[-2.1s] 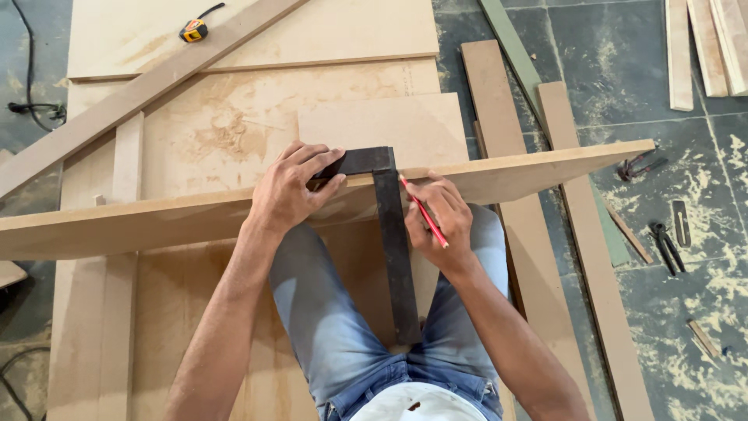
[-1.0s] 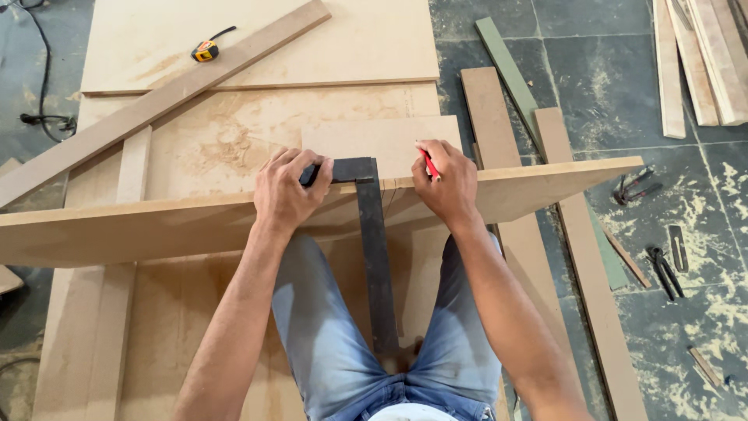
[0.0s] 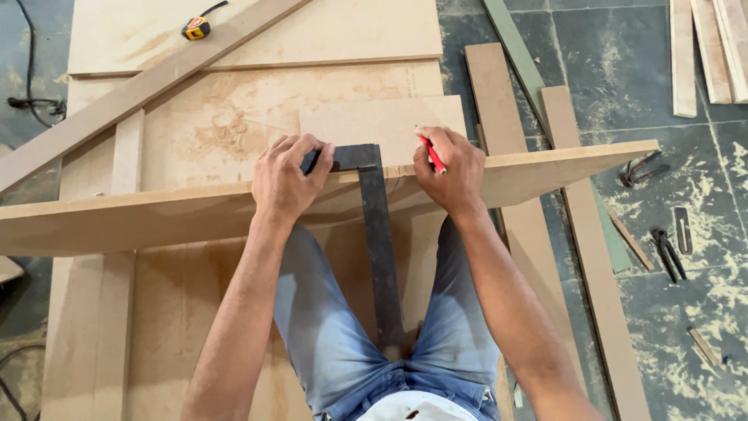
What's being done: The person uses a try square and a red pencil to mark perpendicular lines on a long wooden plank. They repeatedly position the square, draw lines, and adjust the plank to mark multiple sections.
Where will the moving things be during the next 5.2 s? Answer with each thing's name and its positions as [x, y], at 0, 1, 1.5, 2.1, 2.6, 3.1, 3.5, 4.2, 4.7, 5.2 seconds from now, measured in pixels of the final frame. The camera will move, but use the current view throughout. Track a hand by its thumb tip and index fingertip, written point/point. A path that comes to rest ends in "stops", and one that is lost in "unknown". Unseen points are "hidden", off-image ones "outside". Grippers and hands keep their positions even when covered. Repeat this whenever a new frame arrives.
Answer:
large wooden plank: [337, 199] [327, 192] [325, 193] [329, 190] [334, 189] [338, 191] [334, 198] [321, 200] [334, 194] [316, 201]
black try square: [376, 216] [373, 209] [373, 207] [370, 208] [378, 206] [378, 209] [373, 213] [376, 210] [377, 205] [361, 260]
red pencil: [431, 152] [429, 147] [427, 145] [428, 143] [429, 142] [430, 146] [429, 150] [429, 143] [427, 212] [425, 274]
left hand: [331, 145]/[320, 151] [328, 138]/[318, 142] [324, 134]/[314, 145] [320, 128]/[307, 145] [330, 139]/[320, 134] [332, 145]/[319, 136] [319, 141]/[311, 152] [323, 134]/[312, 143] [322, 134]/[313, 144] [208, 150]/[211, 155]
right hand: [425, 143]/[421, 130] [419, 139]/[420, 140] [418, 138]/[418, 138] [418, 135]/[418, 135] [421, 132]/[417, 132] [421, 135]/[417, 134] [420, 138]/[416, 138] [421, 130]/[420, 133] [398, 246]/[376, 243] [402, 295]/[404, 269]

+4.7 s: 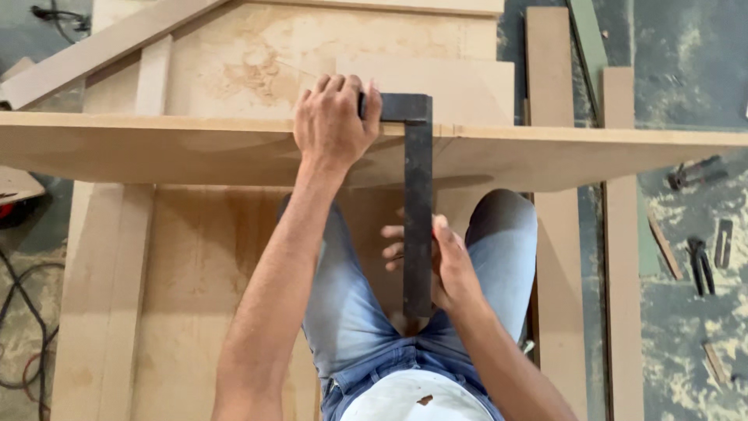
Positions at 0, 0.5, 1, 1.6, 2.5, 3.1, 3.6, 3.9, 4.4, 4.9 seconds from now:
large wooden plank: [372, 154] [351, 160] [325, 146] [269, 132] [265, 121] [286, 122] [302, 133] [328, 136] [345, 135] [349, 141]
black try square: [418, 173] [388, 229] [376, 260] stops
red pencil: [473, 188] [458, 253] [408, 245] [329, 185] [284, 124] [369, 127] [525, 44] [513, 63] [514, 66] [516, 78]
left hand: [370, 85]/[356, 95] [242, 86]/[243, 94] [235, 67]/[231, 93] [215, 111]/[213, 64] [221, 83]/[216, 36] [215, 93]/[219, 47] [204, 105]/[212, 63] [216, 91]/[223, 68] [347, 52]/[339, 82] [348, 67]/[337, 102]
right hand: [438, 221]/[412, 213] [429, 271]/[436, 245] [406, 268]/[407, 256] [333, 189]/[317, 170] [271, 112]/[242, 88] [354, 111]/[340, 98] [501, 27]/[499, 24] [499, 52]/[492, 60] [500, 54]/[493, 63] [504, 59]/[495, 70]

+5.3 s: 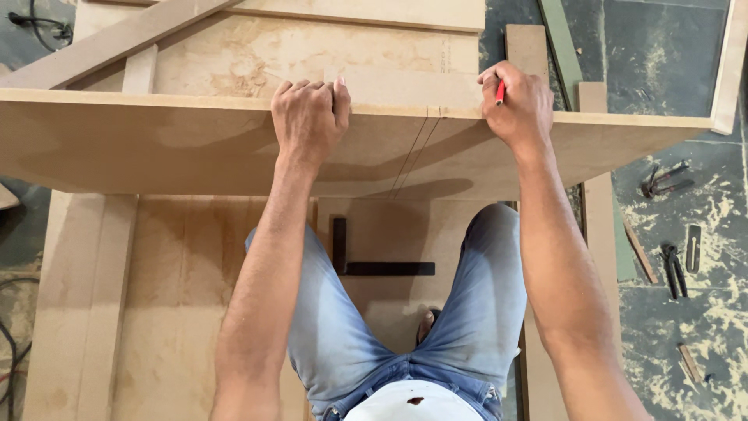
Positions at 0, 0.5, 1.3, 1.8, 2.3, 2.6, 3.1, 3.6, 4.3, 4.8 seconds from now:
large wooden plank: [341, 150] [342, 148] [341, 151] [337, 153] [334, 154] [340, 156] [329, 154] [321, 150] [293, 97] [288, 101]
red pencil: [500, 90] [500, 89] [502, 92] [505, 100] [508, 100] [506, 105] [508, 103] [470, 107] [426, 16] [408, 53]
left hand: [338, 78]/[330, 110] [336, 77]/[330, 106] [391, 99]/[379, 109] [389, 107]/[380, 113] [391, 105]/[380, 111] [389, 113]/[382, 110] [216, 141]/[218, 92] [216, 120]/[216, 74] [257, 184]/[249, 163] [306, 119]/[291, 98]
right hand: [489, 73]/[481, 81] [489, 72]/[482, 79] [488, 76]/[484, 84] [491, 80]/[488, 86] [492, 78]/[494, 87] [491, 81]/[494, 89] [496, 75]/[485, 83] [452, 73]/[450, 80] [412, 10]/[420, 13] [399, 47]/[405, 48]

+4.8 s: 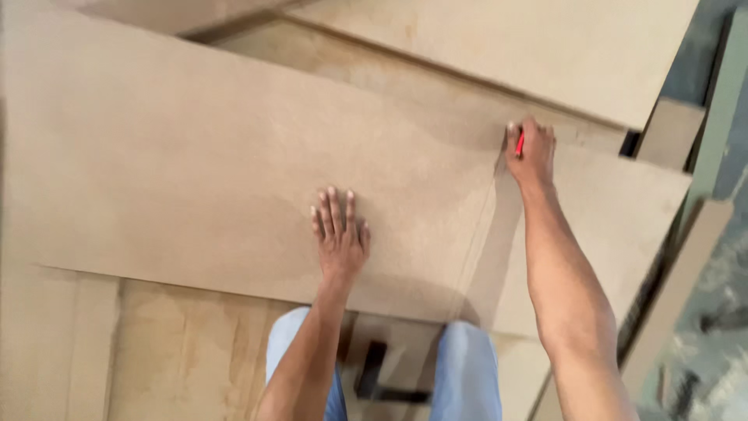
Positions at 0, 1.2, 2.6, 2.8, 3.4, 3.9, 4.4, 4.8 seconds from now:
large wooden plank: [339, 181] [366, 239] [432, 351] outside outside outside outside outside
red pencil: [520, 143] [460, 360] outside outside outside outside outside outside
left hand: [361, 225]/[347, 196] [331, 299]/[337, 289] [152, 365]/[144, 377] outside outside outside outside outside
right hand: [510, 130]/[518, 133] [452, 347]/[444, 336] outside/[693, 420] outside outside outside outside outside

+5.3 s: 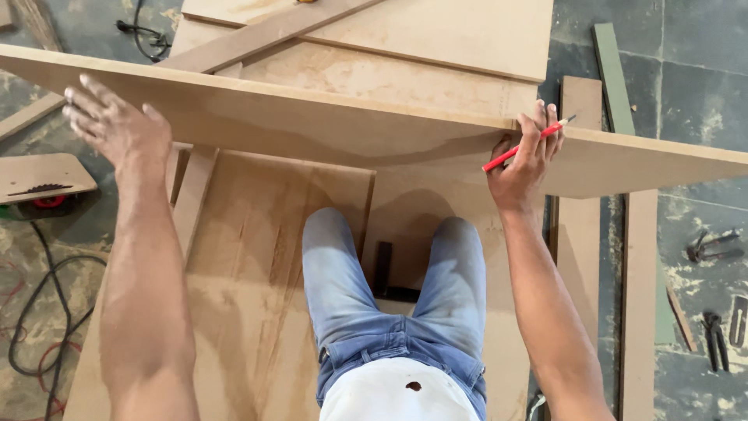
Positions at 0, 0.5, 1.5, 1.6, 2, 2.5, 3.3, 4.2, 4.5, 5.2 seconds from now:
large wooden plank: [374, 134] [387, 107] [331, 116] [330, 113] [341, 114] [341, 113] [381, 117] [374, 121] [363, 118] [362, 106]
red pencil: [527, 144] [531, 116] [333, 71] [332, 68] [350, 66] [397, 70] [497, 84] [399, 156] [421, 140] [387, 131]
left hand: [157, 105]/[102, 72] [300, 62]/[302, 74] [284, 110]/[275, 72] [283, 108]/[275, 70] [284, 106]/[275, 66] [283, 104]/[277, 66] [283, 105]/[276, 65] [294, 113]/[274, 61] [293, 115]/[273, 61] [295, 105]/[280, 41]
right hand: [512, 139]/[524, 112] [512, 108]/[522, 80] [308, 77]/[307, 75] [307, 77]/[305, 74] [324, 75]/[324, 72] [372, 80]/[371, 78] [465, 94]/[468, 94] [392, 158]/[384, 132] [407, 128]/[405, 106] [378, 126]/[367, 103]

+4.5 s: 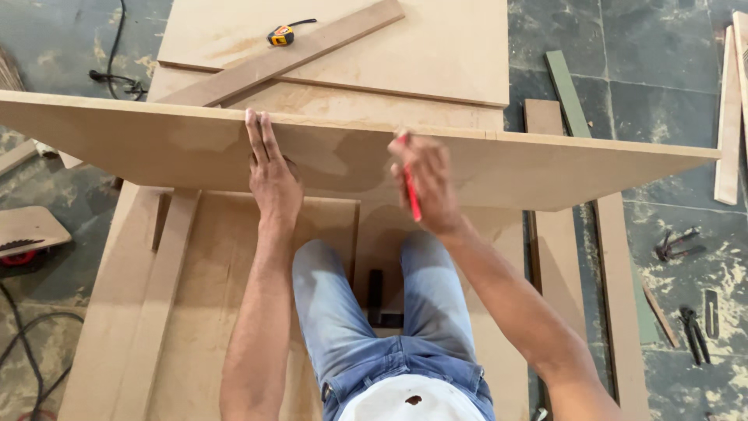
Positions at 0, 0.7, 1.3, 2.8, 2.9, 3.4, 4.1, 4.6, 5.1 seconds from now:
large wooden plank: [351, 160] [348, 148] [334, 134] [373, 151] [379, 154] [435, 165] [448, 163] stops
red pencil: [409, 179] [375, 172] [316, 134] [470, 173] [516, 160] [614, 137] [622, 137] [675, 141] [739, 144]
left hand: [282, 162]/[262, 115] [283, 152]/[267, 94] [275, 132]/[271, 79] [267, 146]/[267, 96] [268, 150]/[263, 102] [523, 168]/[538, 126] stops
right hand: [395, 169]/[392, 150] [366, 168]/[355, 148] [321, 139]/[298, 115] [467, 164]/[464, 138] [507, 149]/[509, 123] [597, 128]/[599, 115] [598, 144]/[592, 136] [648, 146]/[642, 139] [705, 138]/[698, 131]

